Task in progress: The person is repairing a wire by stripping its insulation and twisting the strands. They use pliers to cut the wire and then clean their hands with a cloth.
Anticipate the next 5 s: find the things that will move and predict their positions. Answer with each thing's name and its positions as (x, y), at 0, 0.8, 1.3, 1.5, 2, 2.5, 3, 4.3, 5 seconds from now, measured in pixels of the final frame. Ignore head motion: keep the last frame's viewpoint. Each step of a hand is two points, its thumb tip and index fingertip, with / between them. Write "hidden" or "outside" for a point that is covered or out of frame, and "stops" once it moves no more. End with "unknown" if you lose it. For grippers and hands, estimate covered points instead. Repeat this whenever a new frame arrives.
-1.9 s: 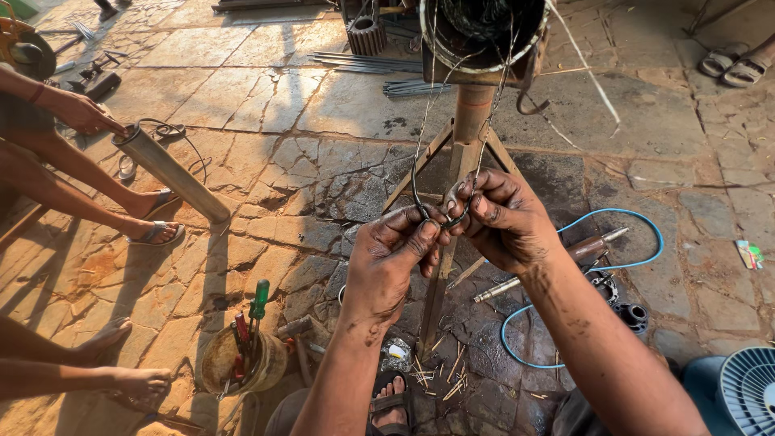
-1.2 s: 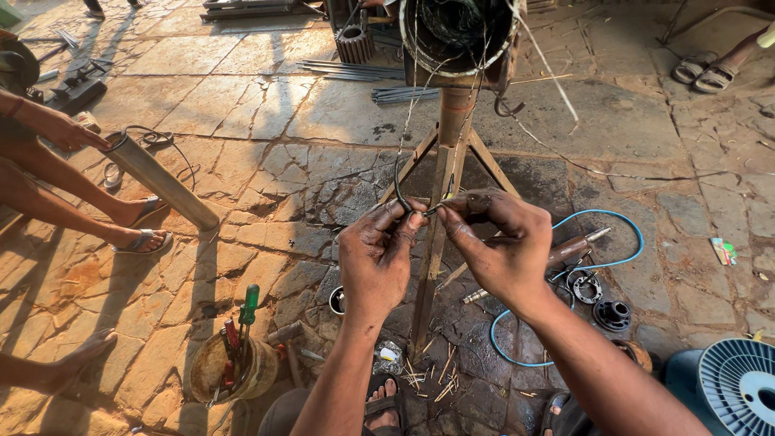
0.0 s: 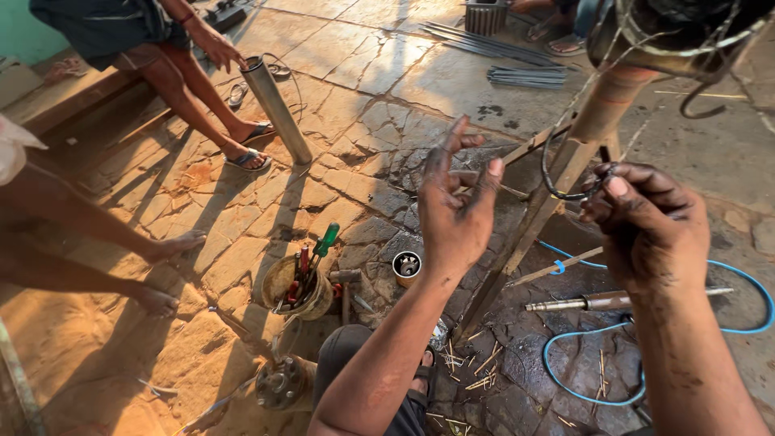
black-sleeved wire loop: (576, 196) (555, 198) (550, 202) (548, 202) (550, 202) (550, 200) (558, 209) stops
left hand: (497, 169)/(463, 124) (537, 214)/(546, 192) (539, 211)/(544, 193) (540, 209)/(544, 193) (540, 209)/(542, 194) (537, 213)/(540, 196) (550, 224)/(553, 206) (547, 217)/(547, 203) (550, 215)/(551, 203)
right hand: (619, 186)/(611, 179) (598, 193)/(590, 171) (600, 196)/(588, 148) (610, 204)/(582, 141) (600, 200)/(582, 145) (589, 189)/(597, 154) (581, 185)/(568, 170) (590, 198)/(589, 182) (602, 185)/(597, 177)

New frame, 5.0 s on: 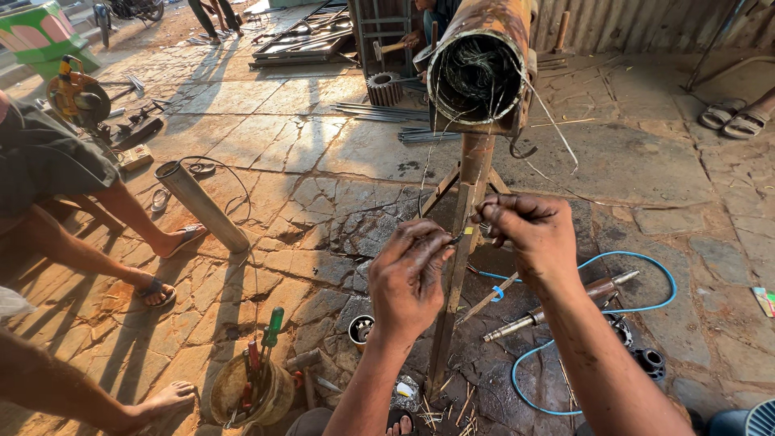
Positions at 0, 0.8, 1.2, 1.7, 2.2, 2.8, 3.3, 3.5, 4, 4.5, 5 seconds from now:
left hand: (450, 245)/(448, 235) (441, 247)/(439, 232) (442, 247)/(441, 234) (439, 246)/(442, 234) (442, 247)/(445, 224) (438, 238)/(437, 222) (444, 230)/(439, 211) (442, 228)/(441, 215) (437, 225)/(436, 208) (440, 226)/(439, 224) (426, 213)/(434, 203)
right hand: (490, 210)/(486, 204) (468, 229)/(454, 212) (478, 225)/(467, 218) (524, 189)/(524, 180) (474, 232)/(470, 221) (479, 238)/(474, 226) (471, 244)/(472, 227) (472, 244)/(473, 228) (467, 244)/(467, 230) (452, 239)/(453, 231) (454, 240)/(458, 231)

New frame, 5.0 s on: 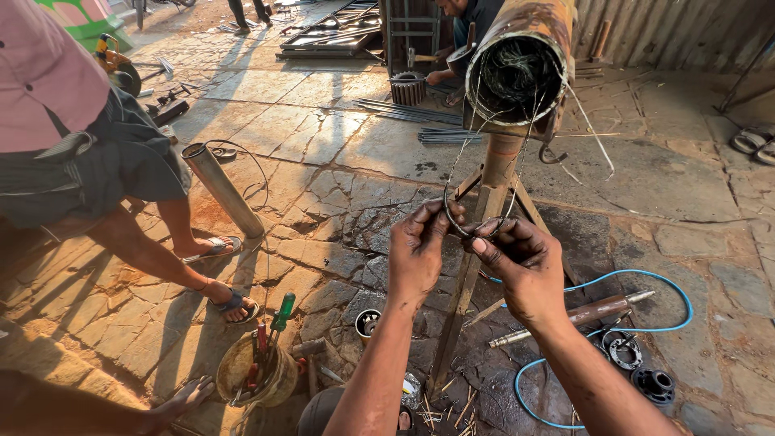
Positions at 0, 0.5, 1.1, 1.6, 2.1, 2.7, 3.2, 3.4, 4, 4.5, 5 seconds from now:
left hand: (450, 216)/(459, 206) (445, 228)/(460, 222) (449, 206)/(461, 199) (453, 215)/(447, 183) (440, 208)/(443, 190) (451, 218)/(458, 209) (453, 205)/(452, 217) (432, 204)/(441, 214) (444, 197)/(444, 188) (457, 206)/(482, 217) (407, 196)/(416, 212)

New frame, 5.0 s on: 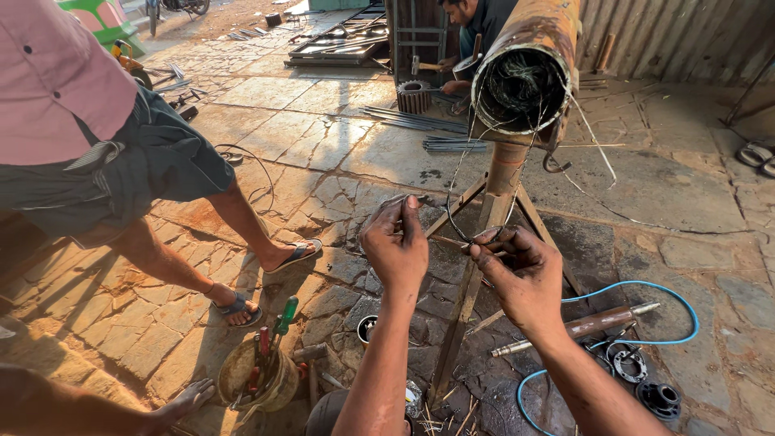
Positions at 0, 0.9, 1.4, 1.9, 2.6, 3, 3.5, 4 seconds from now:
left hand: (410, 201)/(419, 217) (462, 221)/(463, 230) (451, 207)/(457, 198) (463, 218)/(460, 209) (447, 205)/(461, 209) (463, 214)/(461, 204) (457, 209)/(463, 217) (454, 210)/(455, 198)

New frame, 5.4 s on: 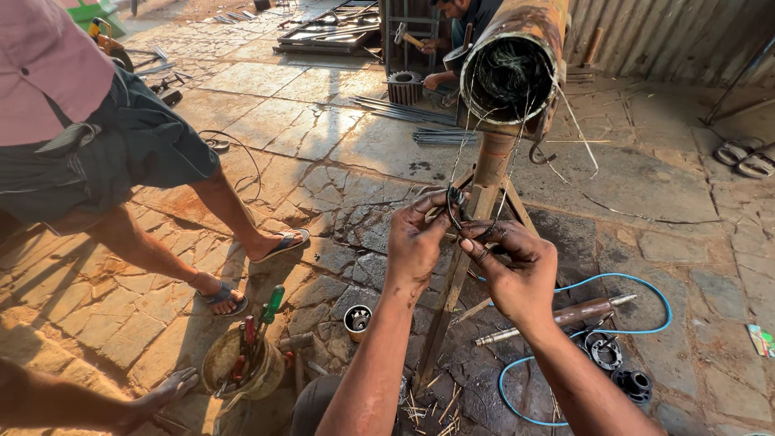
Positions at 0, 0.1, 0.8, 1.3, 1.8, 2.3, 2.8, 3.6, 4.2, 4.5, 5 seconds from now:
black-sleeved wire loop: (461, 234) (464, 234) (465, 236) (466, 239) (463, 237) (465, 240) (464, 238) (467, 237) (466, 237) (475, 244) (476, 238)
left hand: (456, 211)/(460, 199) (451, 219)/(454, 203) (449, 199)/(449, 192) (454, 223)/(456, 210) (433, 199)/(436, 210) (481, 210)/(472, 217) (446, 201)/(459, 208) (439, 216)/(452, 206) (433, 199)/(438, 200) (421, 202)/(432, 207) (458, 211)/(459, 195)
right hand: (465, 245)/(467, 231) (467, 243)/(469, 230) (467, 246)/(471, 232) (469, 247)/(471, 237) (466, 249)/(471, 236) (468, 248)/(473, 239) (465, 247)/(468, 236) (468, 247)/(468, 236) (468, 249)/(472, 237) (478, 255)/(479, 244) (479, 249)/(481, 239)

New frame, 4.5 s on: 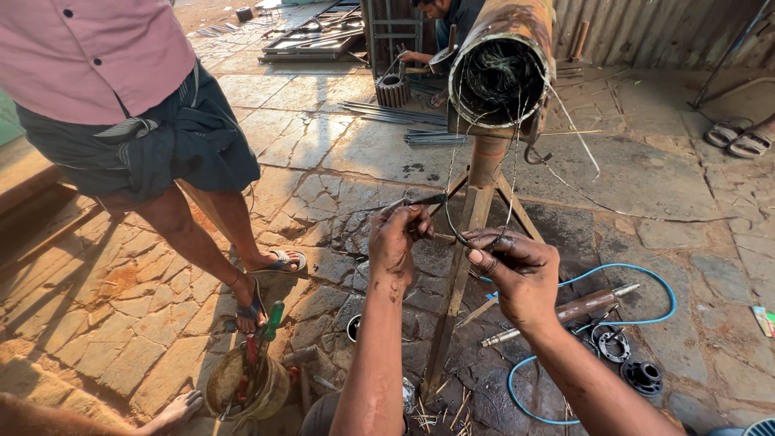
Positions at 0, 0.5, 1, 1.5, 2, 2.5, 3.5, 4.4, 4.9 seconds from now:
left hand: (412, 205)/(423, 209) (449, 212)/(448, 196) (429, 210)/(441, 209) (451, 202)/(461, 213) (444, 210)/(446, 193) (453, 229)/(455, 221) (457, 218)/(460, 207) (451, 217)/(459, 204) (452, 219)/(458, 210)
right hand: (470, 255)/(471, 244) (471, 248)/(472, 238) (465, 253)/(469, 242) (468, 250)/(469, 236) (466, 250)/(468, 239) (470, 248)/(469, 237) (472, 248)/(472, 236) (496, 239)/(488, 229) (501, 249)/(492, 236)

